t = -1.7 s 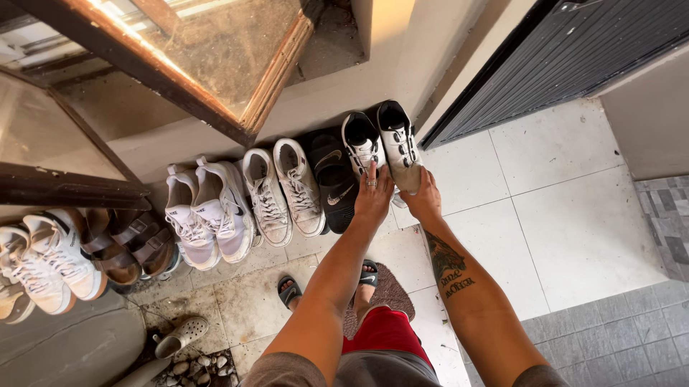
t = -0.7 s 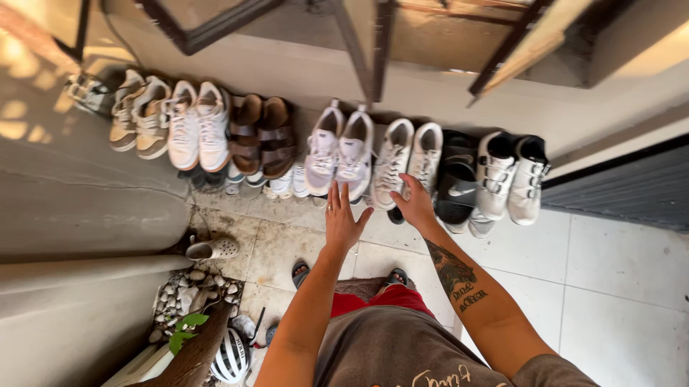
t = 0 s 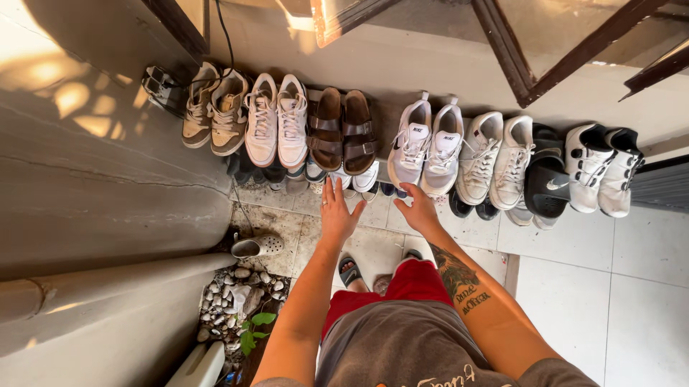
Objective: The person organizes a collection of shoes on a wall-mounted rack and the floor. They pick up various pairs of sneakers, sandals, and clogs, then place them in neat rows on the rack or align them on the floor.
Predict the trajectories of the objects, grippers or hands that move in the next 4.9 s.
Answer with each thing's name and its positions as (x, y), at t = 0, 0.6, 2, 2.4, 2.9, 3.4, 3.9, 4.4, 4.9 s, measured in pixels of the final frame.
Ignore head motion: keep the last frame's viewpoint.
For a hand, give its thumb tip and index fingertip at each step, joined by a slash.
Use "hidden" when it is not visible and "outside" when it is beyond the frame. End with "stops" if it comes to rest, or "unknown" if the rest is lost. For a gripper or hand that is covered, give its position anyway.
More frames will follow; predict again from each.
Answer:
brown two-strap sandal: (327, 129) (327, 129) (236, 126) (216, 118) (150, 81) stops
brown two-strap sandal: (358, 131) (358, 131) (269, 133) (258, 131) (239, 108) stops
white low-top sneaker: (262, 120) (262, 120) (262, 120) (262, 120) (262, 120) (194, 131) (189, 127) (188, 119) (189, 99)
white low-top sneaker: (292, 121) (292, 121) (292, 121) (292, 121) (292, 121) (226, 134) (238, 143) (246, 137) (251, 126)
left hand: (365, 203)/(338, 179) (324, 159)/(304, 135) (286, 164)/(292, 158) (288, 163)/(289, 155) (243, 147)/(235, 132) (235, 147)/(237, 128) (234, 142)/(237, 134) (236, 135)/(240, 129) (231, 129)/(226, 109)
right hand: (395, 201)/(402, 184) (340, 157)/(346, 142) (307, 159)/(306, 155) (302, 158)/(302, 150) (263, 149)/(262, 134) (259, 152)/(252, 128) (257, 146)/(256, 141) (260, 138)/(257, 132) (242, 118)/(236, 107)

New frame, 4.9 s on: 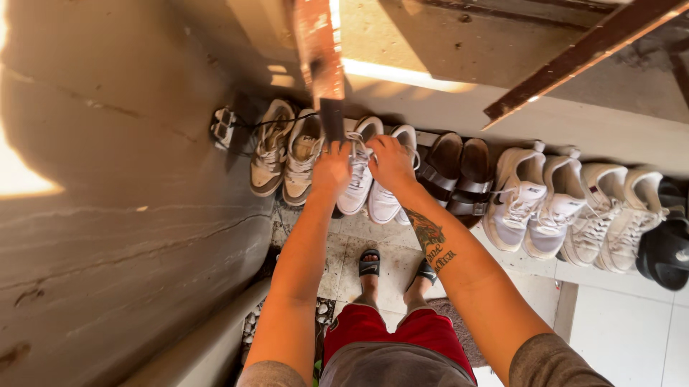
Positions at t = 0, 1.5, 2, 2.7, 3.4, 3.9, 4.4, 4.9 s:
white low-top sneaker: (392, 175) (366, 198) (366, 198) (366, 198) (366, 198) (366, 198) hidden hidden
beige and white sneaker: (271, 148) (306, 138) (253, 195) (253, 195) (253, 195) (253, 195) hidden hidden
beige and white sneaker: (303, 158) (341, 155) (302, 199) (302, 199) (302, 199) (302, 199) hidden hidden
left hand: (349, 167)/(347, 144) (327, 153)/(309, 128) (339, 159)/(319, 132) (387, 271)/(386, 246) outside/(472, 370) outside outside outside
right hand: (372, 160)/(368, 146) (357, 158)/(350, 142) (365, 173)/(358, 148) (441, 286)/(448, 263) outside outside outside outside

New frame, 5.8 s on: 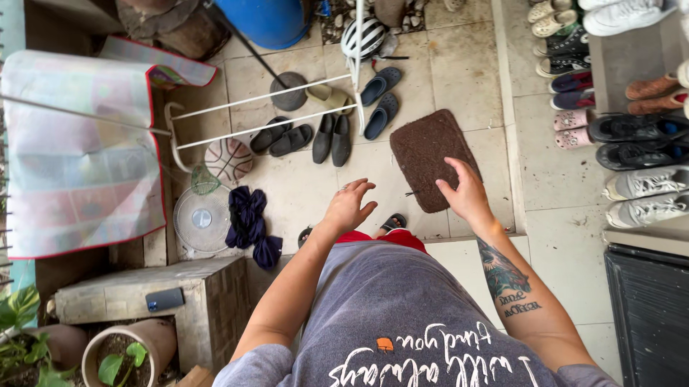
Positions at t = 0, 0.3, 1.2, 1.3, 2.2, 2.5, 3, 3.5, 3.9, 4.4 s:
black slide sandal: (291, 140) (291, 140) (291, 140) (291, 140) (291, 140) (291, 140) (291, 140) (292, 142) (294, 144) (311, 145)
left hand: (374, 206)/(372, 186) (328, 209)/(326, 190) (267, 208)/(264, 192) (262, 201)/(257, 185) (272, 152)/(267, 140) (280, 146)/(276, 136) (303, 146)/(297, 140) (303, 147)/(297, 145) (304, 147)/(299, 146) (309, 157)/(312, 149)
right hand: (438, 182)/(447, 159) (390, 183)/(396, 161) (314, 195)/(318, 175) (311, 192)/(314, 173) (292, 154)/(294, 139) (300, 151)/(303, 138) (303, 154)/(307, 137) (309, 158)/(311, 143) (311, 159)/(314, 144) (323, 157)/(330, 147)

